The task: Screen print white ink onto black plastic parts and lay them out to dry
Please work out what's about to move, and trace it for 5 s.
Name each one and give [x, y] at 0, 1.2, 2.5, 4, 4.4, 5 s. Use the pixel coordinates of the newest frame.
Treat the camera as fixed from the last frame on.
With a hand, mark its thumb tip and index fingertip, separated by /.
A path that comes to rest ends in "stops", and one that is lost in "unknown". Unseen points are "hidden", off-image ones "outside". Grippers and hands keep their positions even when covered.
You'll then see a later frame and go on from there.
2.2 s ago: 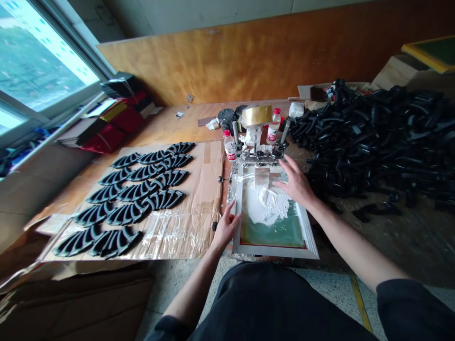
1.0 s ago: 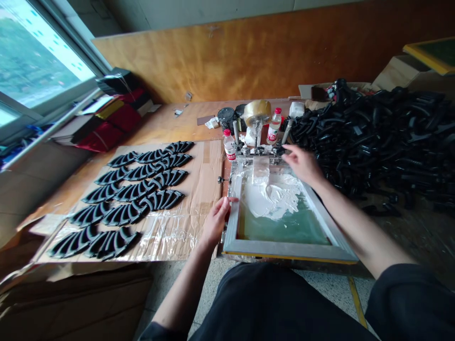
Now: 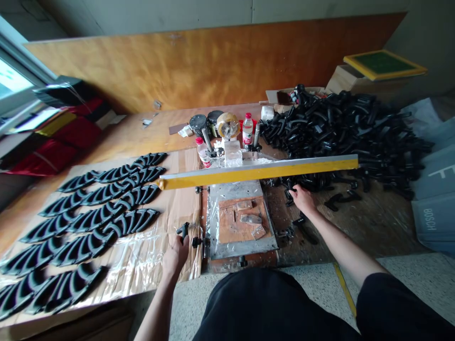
aluminium screen printing frame: [252, 170] [250, 216] [253, 214] [273, 161] [270, 175] [253, 212]
small ink squeegee: [232, 153] [232, 153] [232, 181] [218, 162] [218, 162] [225, 190]
curved black plastic part: [183, 230] [180, 241] stops
curved black plastic part: [289, 195] hidden hidden [149, 258] stops
left hand: [188, 237]/[185, 244] [215, 225]/[212, 213] [207, 219]/[212, 210] [186, 203]/[187, 207] [185, 181]/[208, 181] [219, 224]/[216, 215]
right hand: [292, 191]/[293, 189] [276, 186]/[274, 181] [245, 176]/[241, 163] [254, 213]/[244, 211] [239, 225]/[232, 215] [242, 188]/[240, 176]

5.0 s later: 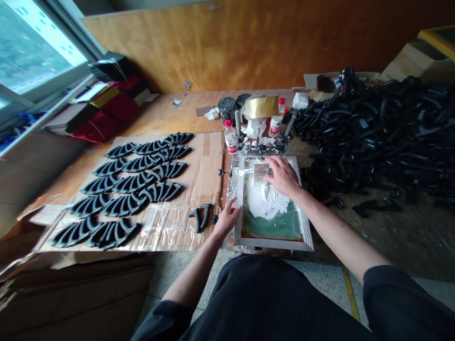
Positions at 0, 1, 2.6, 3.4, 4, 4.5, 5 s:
aluminium screen printing frame: [272, 203] [276, 204] [303, 152] [277, 204] [271, 202] [273, 203] [307, 159]
small ink squeegee: [262, 172] [263, 167] [265, 136] [265, 136] [267, 211] [262, 177] [264, 136]
curved black plastic part: hidden hidden [277, 199] hidden hidden hidden [266, 202]
left hand: [240, 207]/[237, 199] [235, 198]/[238, 194] [215, 171]/[221, 175] [235, 197]/[238, 193] [240, 206]/[237, 198] [240, 204]/[236, 194] [222, 160]/[235, 156]
right hand: [268, 176]/[267, 163] [271, 166]/[269, 153] [282, 204]/[276, 200] [305, 172]/[302, 169] [273, 209]/[268, 213] [259, 186]/[253, 176] [285, 187]/[287, 188]

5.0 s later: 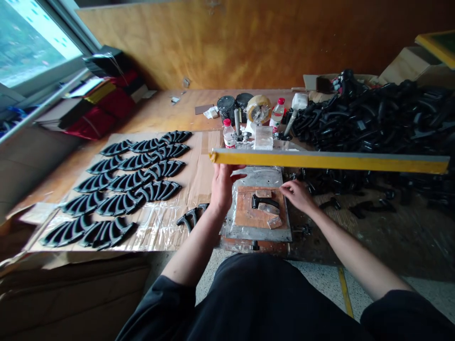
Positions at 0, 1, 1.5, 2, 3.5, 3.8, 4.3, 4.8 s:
aluminium screen printing frame: [306, 159] [304, 152] [304, 152] [279, 202] [305, 161] [234, 176] stops
curved black plastic part: [203, 207] [203, 207] [203, 207] [203, 207] [203, 207] [203, 207] [192, 213] [197, 213]
curved black plastic part: [264, 202] [206, 220] [178, 228] [178, 228] [178, 228] [178, 228] [178, 228] [172, 222]
curved black plastic part: hidden [303, 193] [258, 203] hidden [264, 203] [258, 200] [155, 246] [156, 227]
right hand: [283, 187]/[286, 189] [303, 196]/[302, 189] [256, 211]/[252, 199] [306, 176]/[302, 173] unknown

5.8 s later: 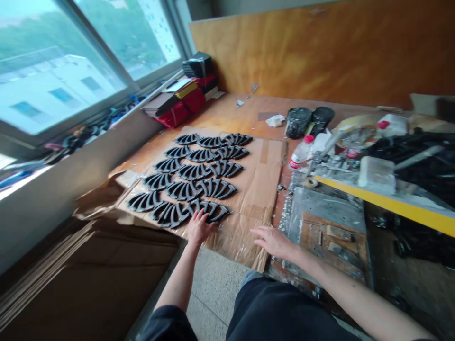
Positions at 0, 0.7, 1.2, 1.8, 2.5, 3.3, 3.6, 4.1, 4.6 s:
aluminium screen printing frame: [391, 197] [391, 197] [391, 197] [391, 197] [391, 197] [391, 197] outside [384, 268] [352, 252]
small ink squeegee: [377, 175] [377, 175] [377, 175] [377, 175] [377, 175] [377, 175] [377, 175] [377, 175] [360, 258]
left hand: [214, 223]/[208, 214] [387, 250]/[379, 241] unknown
right hand: [255, 242]/[249, 232] outside outside outside outside [346, 250]/[331, 242] [322, 253]/[319, 230] [416, 228]/[414, 213] [361, 259]/[349, 260]

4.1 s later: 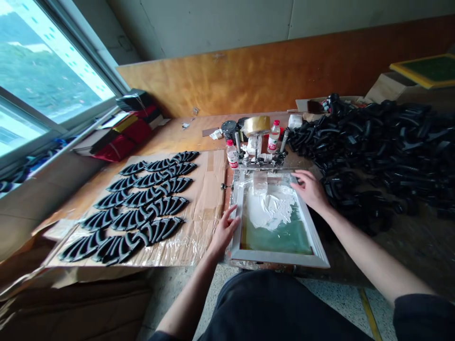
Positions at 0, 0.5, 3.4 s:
small ink squeegee: [260, 184] [266, 216] [258, 184]
right hand: [292, 183]/[292, 174] [270, 218]/[265, 221] [300, 207]/[299, 206]

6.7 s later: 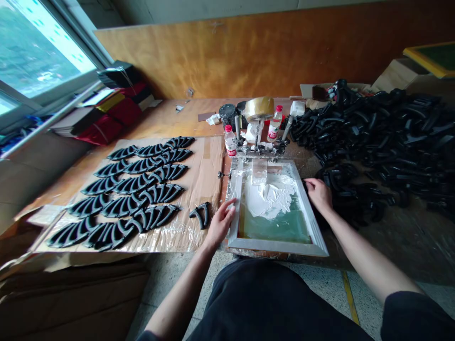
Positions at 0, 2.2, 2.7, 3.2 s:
aluminium screen printing frame: [272, 205] [291, 153] [291, 153] [275, 203]
curved black plastic part: hidden [302, 188] [262, 201] hidden
right hand: [298, 182]/[297, 178] [303, 199]/[296, 199] [275, 202]/[265, 197] unknown

